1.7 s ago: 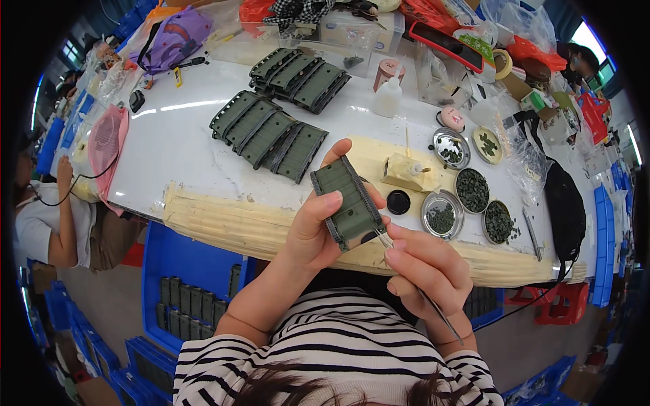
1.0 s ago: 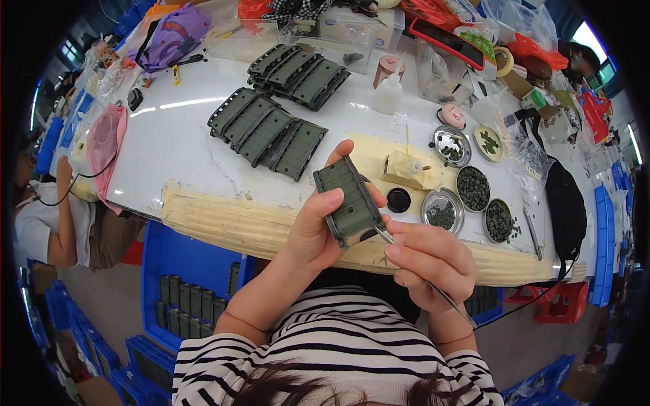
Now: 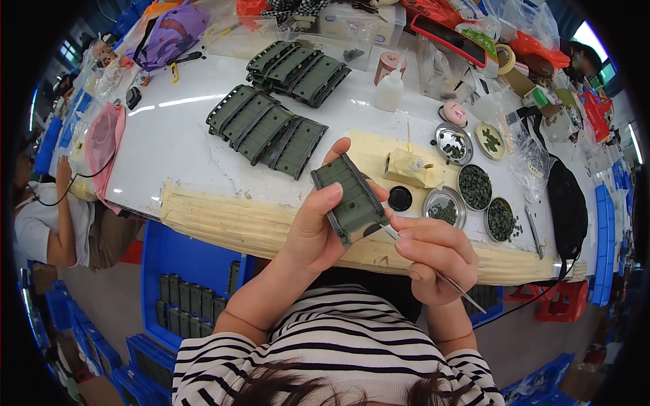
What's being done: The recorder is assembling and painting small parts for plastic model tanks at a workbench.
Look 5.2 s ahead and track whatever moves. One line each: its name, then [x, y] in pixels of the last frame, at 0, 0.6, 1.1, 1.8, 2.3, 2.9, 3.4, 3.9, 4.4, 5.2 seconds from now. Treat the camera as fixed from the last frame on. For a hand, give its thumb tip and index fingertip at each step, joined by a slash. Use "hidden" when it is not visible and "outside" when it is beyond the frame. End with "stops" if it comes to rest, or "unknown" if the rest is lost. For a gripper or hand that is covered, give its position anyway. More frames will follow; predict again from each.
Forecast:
green plastic model tank hull: [349, 199] [339, 172] [281, 174] [320, 197] [360, 213] [362, 214] [361, 215] [361, 204] [367, 218] [368, 222]
metal tweezers: [434, 268] [433, 268] [403, 221] [409, 229] [419, 252] [402, 267] [397, 269] [409, 260] [425, 237] [419, 244]
left hand: [326, 181]/[347, 143] [293, 153]/[343, 162] [291, 173]/[284, 142] [315, 187]/[329, 202] [349, 189]/[361, 214] [354, 187]/[370, 209] [354, 190]/[368, 213] [342, 176]/[370, 198] [344, 174]/[378, 213] [341, 168]/[382, 217]
right hand: [396, 267]/[403, 241] [393, 276]/[401, 242] [366, 221]/[371, 209] [366, 228]/[371, 205] [371, 256]/[379, 221] [363, 255]/[373, 224] [361, 254]/[372, 225] [368, 262]/[373, 227] [379, 249]/[383, 228] [377, 249]/[379, 232]

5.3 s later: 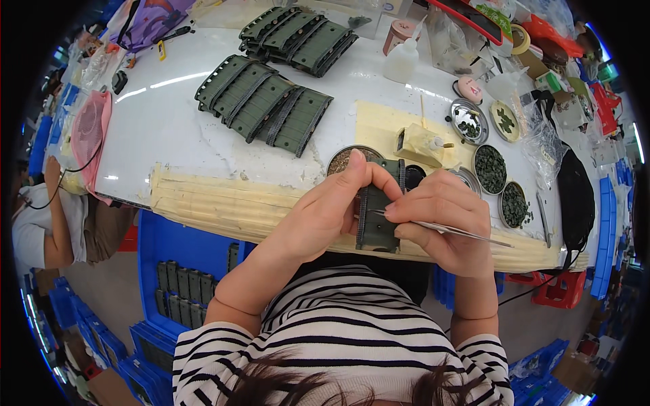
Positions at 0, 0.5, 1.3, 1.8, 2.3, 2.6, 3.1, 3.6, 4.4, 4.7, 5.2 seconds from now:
green plastic model tank hull: [380, 205] [385, 208] [387, 218] [346, 173] [328, 174] [340, 168] [343, 169] [345, 171] [351, 173] [354, 173] [359, 175]
metal tweezers: [442, 228] [454, 230] [451, 240] [467, 202] [473, 207] [465, 253] [451, 244] [448, 246] [434, 270] [455, 265] [440, 292]
left hand: [352, 149]/[393, 198] [366, 174]/[376, 203] [374, 178]/[377, 215] [351, 187]/[331, 125] [339, 175]/[330, 131] [339, 164]/[339, 134] unknown
right hand: [395, 232]/[398, 213] [408, 226]/[413, 206] [402, 242]/[406, 213] [439, 189]/[438, 185] [445, 194]/[443, 187] [422, 249]/[421, 232] [406, 235]/[405, 220] [400, 234]/[401, 217] [386, 254]/[396, 230] [412, 263]/[418, 235] [391, 296]/[406, 260]

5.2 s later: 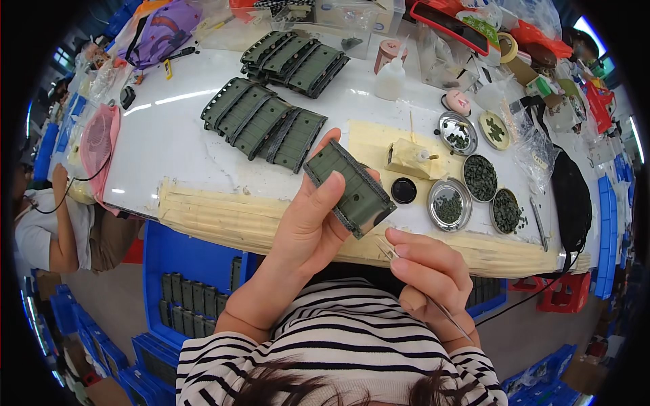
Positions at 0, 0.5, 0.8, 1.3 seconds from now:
metal tweezers: [427, 292] [416, 285] stops
left hand: [331, 175]/[336, 135] [343, 181]/[332, 135] stops
right hand: [381, 298]/[391, 262] [373, 278]/[384, 253] [374, 273]/[383, 252] [375, 271]/[381, 247]

